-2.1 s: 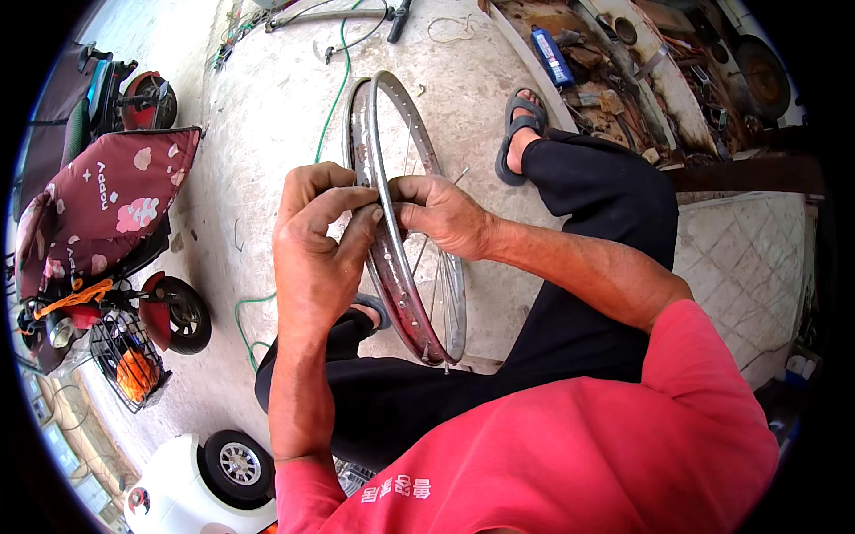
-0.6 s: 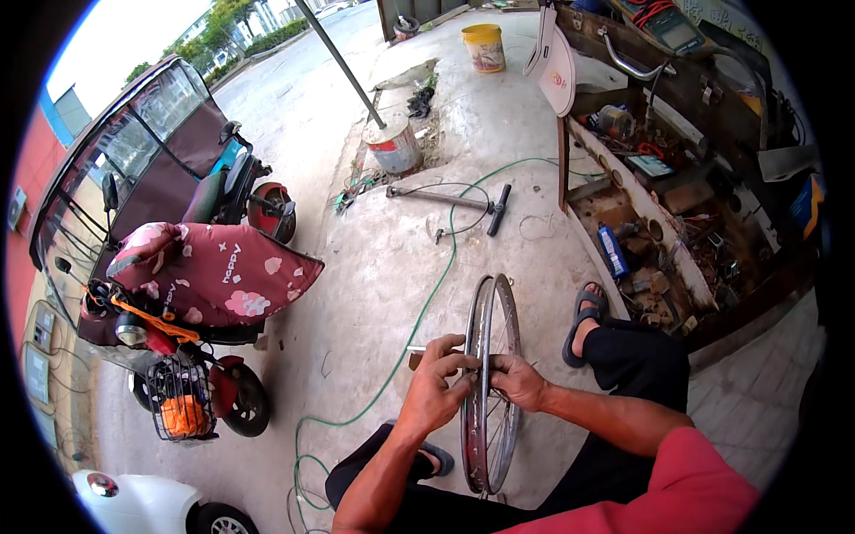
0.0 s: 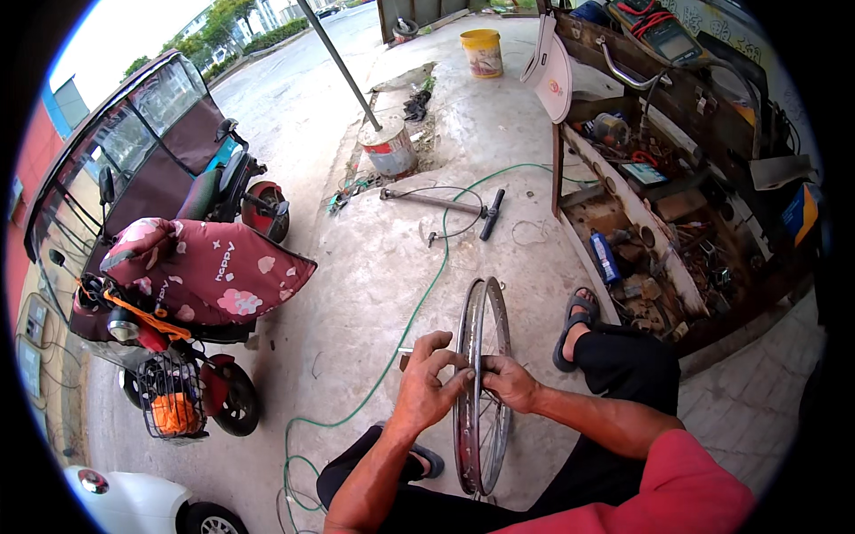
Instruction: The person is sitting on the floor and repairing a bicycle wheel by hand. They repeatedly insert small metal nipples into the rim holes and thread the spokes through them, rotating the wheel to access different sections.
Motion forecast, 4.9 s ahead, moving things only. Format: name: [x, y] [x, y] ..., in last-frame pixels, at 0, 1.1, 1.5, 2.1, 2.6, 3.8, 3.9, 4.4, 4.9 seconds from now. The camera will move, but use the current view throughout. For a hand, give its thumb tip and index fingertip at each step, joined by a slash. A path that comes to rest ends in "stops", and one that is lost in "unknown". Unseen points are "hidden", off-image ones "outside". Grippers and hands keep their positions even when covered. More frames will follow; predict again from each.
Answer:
left hand: [467, 376]/[465, 363] [458, 377]/[458, 364] [457, 379]/[459, 366] [457, 380]/[459, 368] [456, 377]/[459, 364] [458, 370]/[462, 354] [459, 371]/[463, 354] [453, 367]/[451, 345] [449, 363]/[448, 344]
right hand: [474, 374]/[462, 374] [467, 376]/[457, 378] [467, 378]/[457, 380] [466, 377]/[455, 376] [471, 363]/[459, 363] [462, 361]/[457, 391] [464, 354]/[456, 391] [482, 358]/[484, 373] [496, 400]/[497, 395]

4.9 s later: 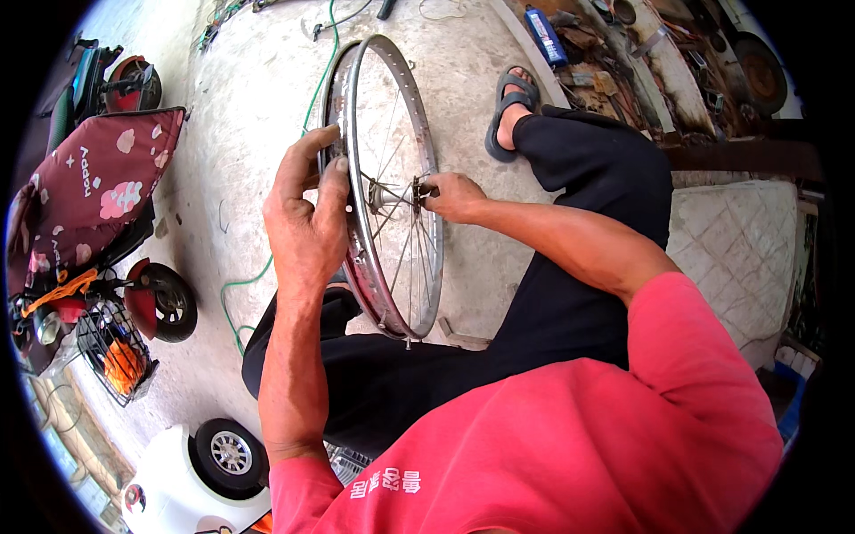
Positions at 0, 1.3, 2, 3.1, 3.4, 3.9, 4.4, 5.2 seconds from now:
metal spoked bicycle wheel: [382, 192] [383, 195] [389, 196] [391, 198] [396, 194] [393, 195] [389, 193] [403, 156]
left hand: [338, 165]/[333, 136] [343, 179]/[341, 151] [357, 194]/[357, 165] [357, 195]/[356, 162] [361, 193]/[360, 160] [360, 195]/[359, 163] [358, 195]/[343, 154] [389, 191]/[368, 151]
right hand: [426, 202]/[426, 195] [416, 160]/[429, 170] [416, 180]/[427, 188] [412, 93]/[395, 89] [419, 90]/[402, 85] [383, 110]/[389, 100] [401, 100]/[395, 117] [386, 103]/[393, 117]

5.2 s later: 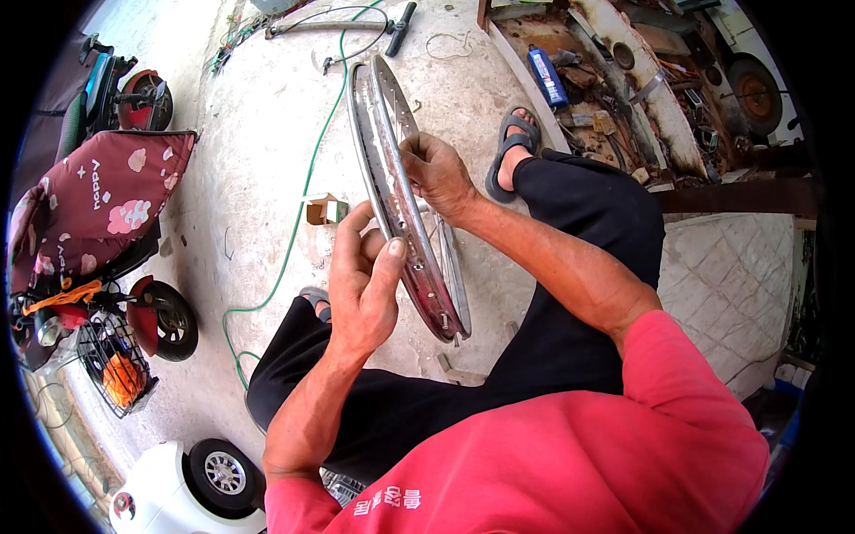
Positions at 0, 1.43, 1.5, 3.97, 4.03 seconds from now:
metal spoked bicycle wheel: [407, 207] [415, 210] [412, 211] [439, 213] [437, 215]
left hand: [394, 244]/[375, 202] [395, 218]/[390, 208] [395, 220]/[392, 211] [330, 265]/[329, 264] [337, 266]/[332, 261]
right hand: [393, 154]/[398, 165] [387, 157]/[386, 180] [387, 160]/[386, 180] [440, 190]/[443, 202] [438, 191]/[442, 205]

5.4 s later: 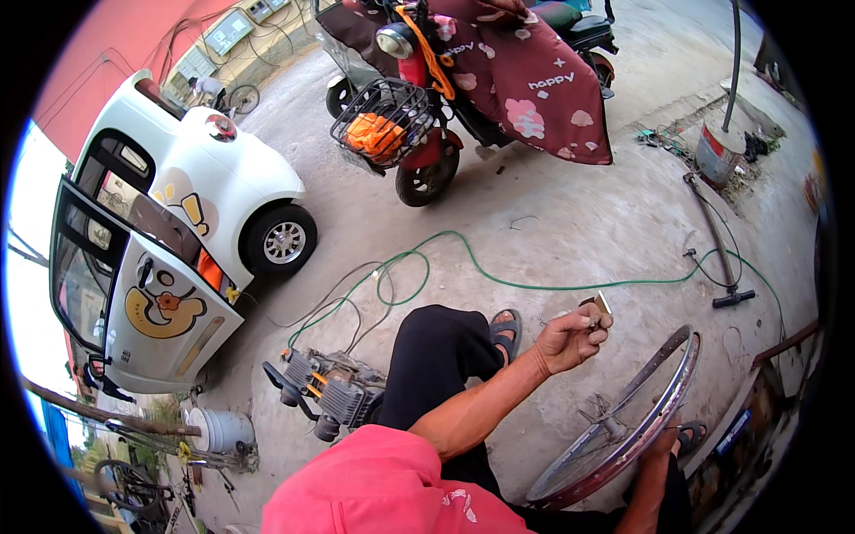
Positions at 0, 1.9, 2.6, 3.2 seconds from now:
metal spoked bicycle wheel: [616, 421] [636, 417] [634, 425] [629, 422]
small metal spoke nipple: [592, 322] [701, 362] stops
left hand: [589, 320]/[594, 320] [699, 357]/[704, 352] stops
right hand: [671, 410]/[660, 402] [677, 381]/[663, 388] [692, 385]/[673, 376] [684, 386]/[672, 391]

